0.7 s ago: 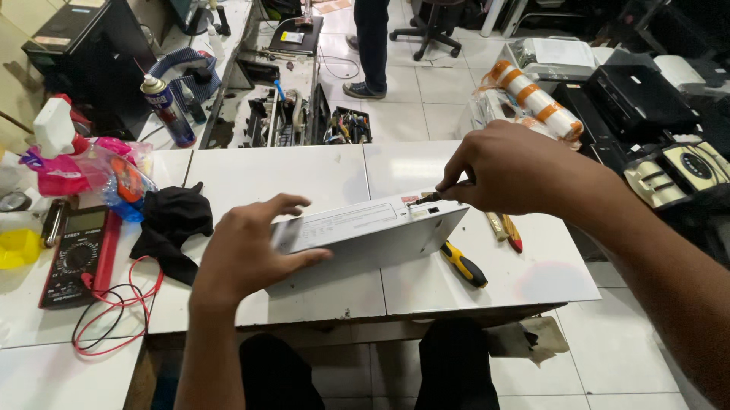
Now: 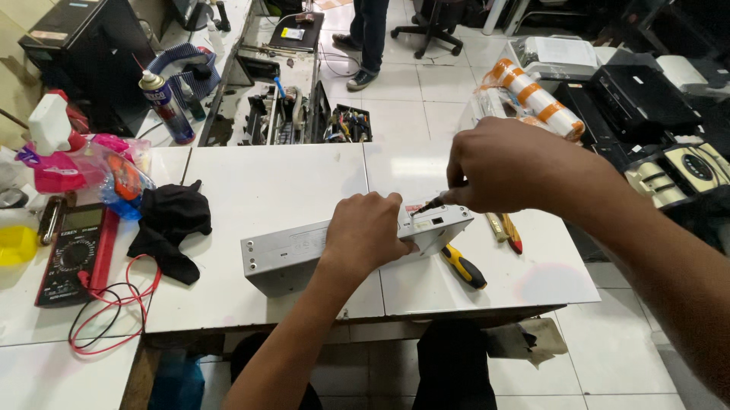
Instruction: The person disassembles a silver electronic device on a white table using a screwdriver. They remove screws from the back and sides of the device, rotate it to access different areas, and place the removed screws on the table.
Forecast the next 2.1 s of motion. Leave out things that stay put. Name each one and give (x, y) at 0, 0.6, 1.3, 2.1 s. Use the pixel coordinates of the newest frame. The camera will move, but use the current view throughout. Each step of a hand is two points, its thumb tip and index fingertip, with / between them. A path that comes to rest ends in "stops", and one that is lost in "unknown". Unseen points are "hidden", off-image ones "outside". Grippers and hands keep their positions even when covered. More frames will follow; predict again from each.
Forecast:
black-handled screwdriver: (449, 197) (441, 197) (446, 200) (575, 240)
left hand: (409, 250)/(389, 215) (404, 251)/(393, 216) (409, 253)/(392, 216) (418, 263)/(399, 230)
right hand: (453, 199)/(456, 191) (437, 190)/(457, 182) (453, 202)/(464, 193) (568, 253)/(565, 226)

